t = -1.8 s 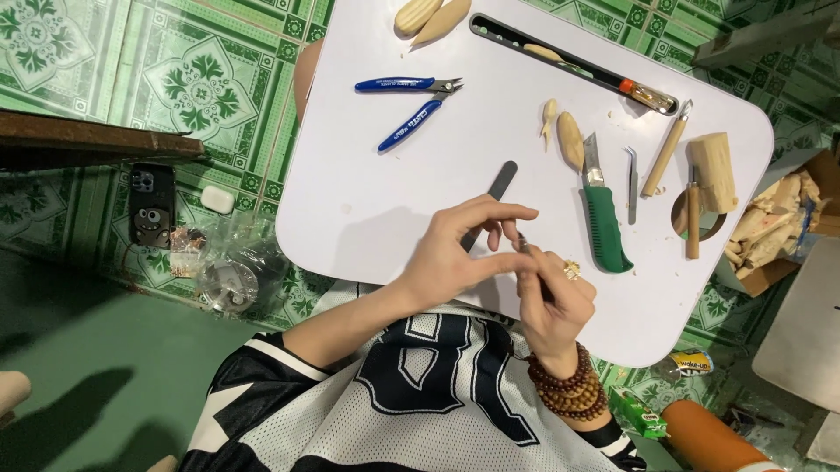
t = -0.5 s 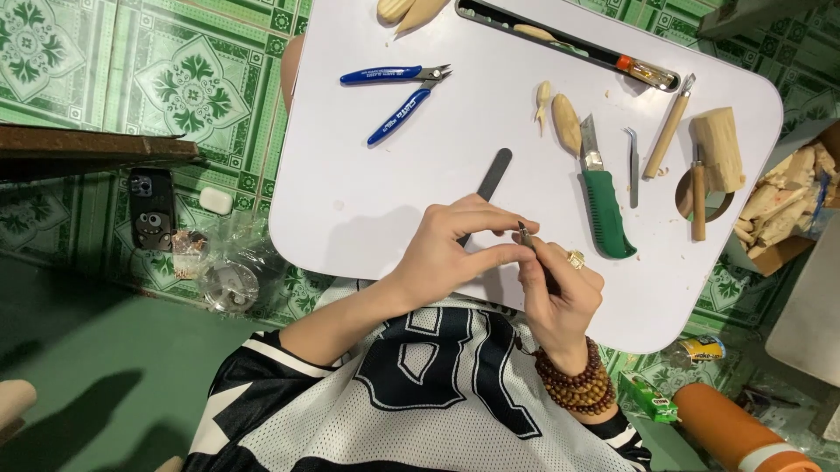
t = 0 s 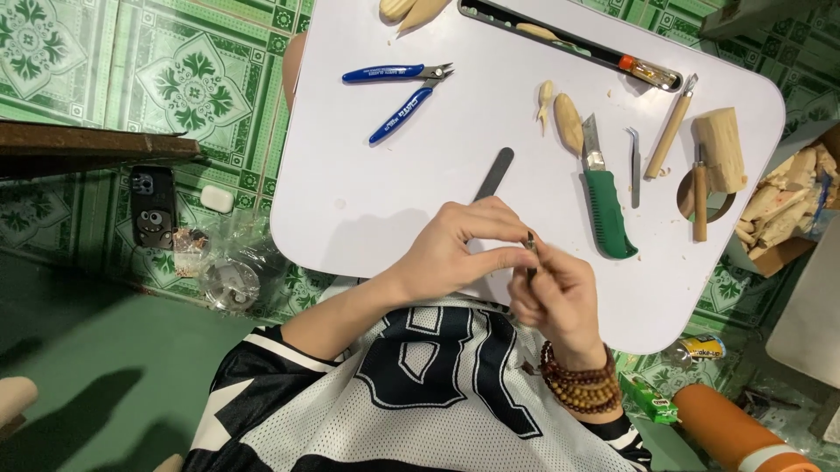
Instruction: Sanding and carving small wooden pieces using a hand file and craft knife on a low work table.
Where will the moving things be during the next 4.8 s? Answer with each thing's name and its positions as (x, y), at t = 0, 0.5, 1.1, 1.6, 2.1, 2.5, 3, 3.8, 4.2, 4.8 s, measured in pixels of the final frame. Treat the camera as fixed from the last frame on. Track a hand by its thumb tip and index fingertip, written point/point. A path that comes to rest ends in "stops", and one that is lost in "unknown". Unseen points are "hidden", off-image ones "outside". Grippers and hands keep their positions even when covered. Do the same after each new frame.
slim metal craft knife: (532, 264) (529, 270) (518, 275) (519, 218) (520, 218) (513, 229) (503, 237) (505, 235) (506, 236) (513, 237)
left hand: (531, 263)/(543, 244) (533, 265)/(547, 254) (513, 240)/(521, 234) (487, 231)/(486, 201) (476, 228)/(481, 201) (466, 223)/(478, 199) (467, 229)/(468, 207) stops
right hand: (536, 274)/(509, 256) (543, 269)/(525, 301) (510, 255)/(498, 241) (522, 221)/(505, 174) (520, 213)/(495, 183) (507, 230)/(486, 193) (502, 239)/(477, 204) (502, 238)/(479, 202) (505, 239)/(480, 206) (510, 243)/(492, 204)

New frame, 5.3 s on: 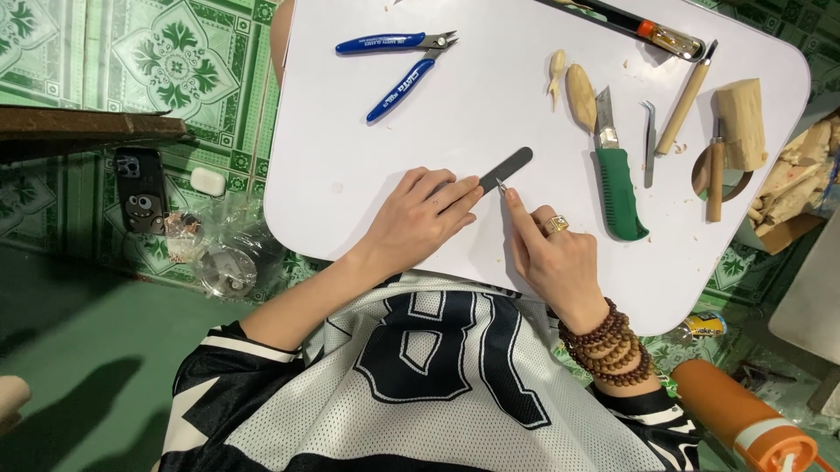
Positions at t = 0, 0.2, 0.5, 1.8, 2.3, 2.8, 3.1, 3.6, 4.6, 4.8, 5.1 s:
right hand: (523, 223)/(503, 195) (522, 228)/(501, 199) (531, 222)/(513, 191) (540, 218)/(526, 184) (522, 234)/(507, 200) (530, 224)/(516, 192) (527, 229)/(509, 197) (524, 230)/(506, 198) (519, 227)/(507, 199) (518, 227)/(507, 196) (511, 238)/(502, 207)

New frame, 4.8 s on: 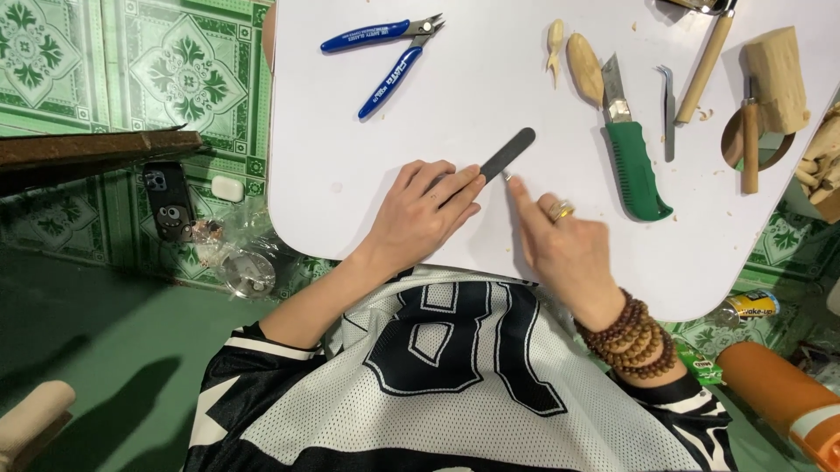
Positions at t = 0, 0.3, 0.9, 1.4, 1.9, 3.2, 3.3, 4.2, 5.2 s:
slim metal craft knife: (528, 208) (520, 215) (525, 211) (532, 206) (536, 201) (523, 214) (535, 207) (581, 286) (580, 283)
left hand: (481, 201)/(481, 181) (481, 202)/(481, 181) (481, 200)/(481, 179) (480, 202)/(482, 180) (480, 202)/(481, 180) (481, 201)/(482, 180) (482, 202)/(482, 181) (551, 275)/(557, 267) (549, 271)/(556, 262)
right hand: (523, 215)/(509, 184) (517, 227)/(505, 195) (524, 220)/(507, 190) (529, 211)/(511, 182) (535, 208)/(520, 175) (517, 220)/(504, 193) (529, 211)/(516, 187) (565, 274)/(557, 282) (583, 266)/(562, 264)

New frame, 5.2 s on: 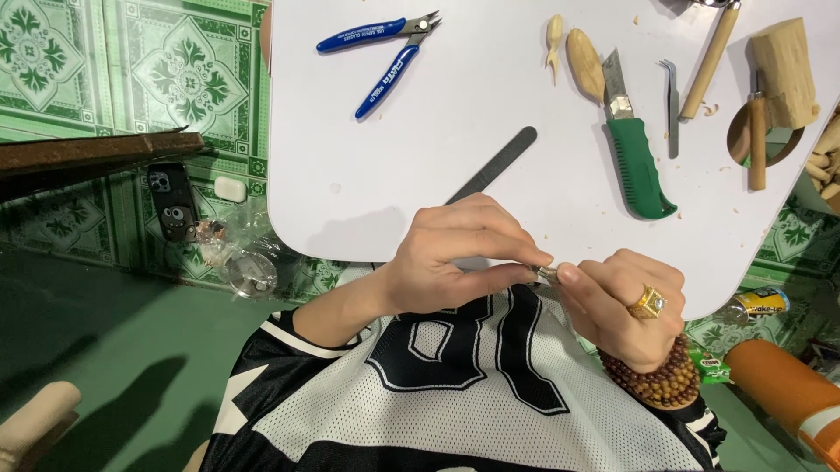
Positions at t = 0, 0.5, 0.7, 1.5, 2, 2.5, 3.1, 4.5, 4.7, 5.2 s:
slim metal craft knife: (571, 286) (571, 267) (569, 267) (536, 202) (549, 192) (547, 191) (545, 188) (547, 193) (542, 198) (554, 184)
left hand: (538, 274)/(545, 264) (520, 243)/(526, 237) (517, 241)/(523, 240) (475, 198)/(469, 176) stops
right hand: (576, 267)/(553, 266) (572, 246)/(544, 239) (566, 245)/(541, 241) (543, 199)/(521, 181) (562, 191)/(536, 171) (559, 189)/(534, 166) (554, 184)/(535, 165) (554, 193)/(530, 169) (543, 201)/(519, 175) (564, 184)/(541, 158)

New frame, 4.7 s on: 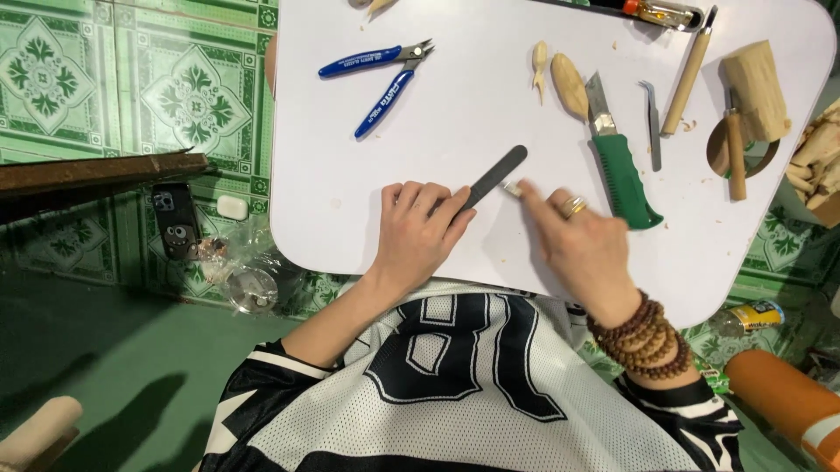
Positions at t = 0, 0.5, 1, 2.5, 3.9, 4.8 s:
slim metal craft knife: (538, 210) (550, 196) (545, 201) (548, 196) (530, 208) (537, 203)
right hand: (540, 212)/(516, 188) (559, 196)/(537, 171) (546, 203)/(527, 178) (562, 193)/(537, 174) (539, 202)/(520, 188) (549, 198)/(523, 181)

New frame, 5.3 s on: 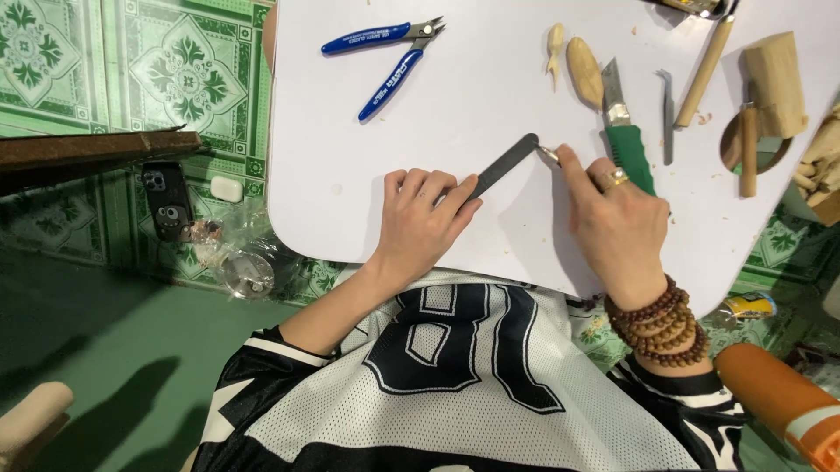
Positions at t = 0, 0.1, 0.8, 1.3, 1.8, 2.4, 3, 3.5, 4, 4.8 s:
slim metal craft knife: (574, 178) (572, 181) (541, 243) (551, 239) (584, 254) (548, 201) (547, 201) (537, 211) (532, 214) (529, 216)
left hand: (477, 198)/(474, 179) (480, 203)/(476, 180) (506, 234)/(507, 232) (507, 224)/(508, 222) (461, 190)/(467, 202) (492, 207)/(498, 180) (492, 209)/(496, 186) stops
right hand: (587, 177)/(561, 153) (583, 184)/(558, 160) (534, 245)/(524, 217) (549, 238)/(533, 219) (578, 248)/(566, 230) (560, 205)/(534, 168) (544, 204)/(519, 169) (531, 212)/(512, 183) (529, 216)/(508, 186) (525, 217)/(504, 189)

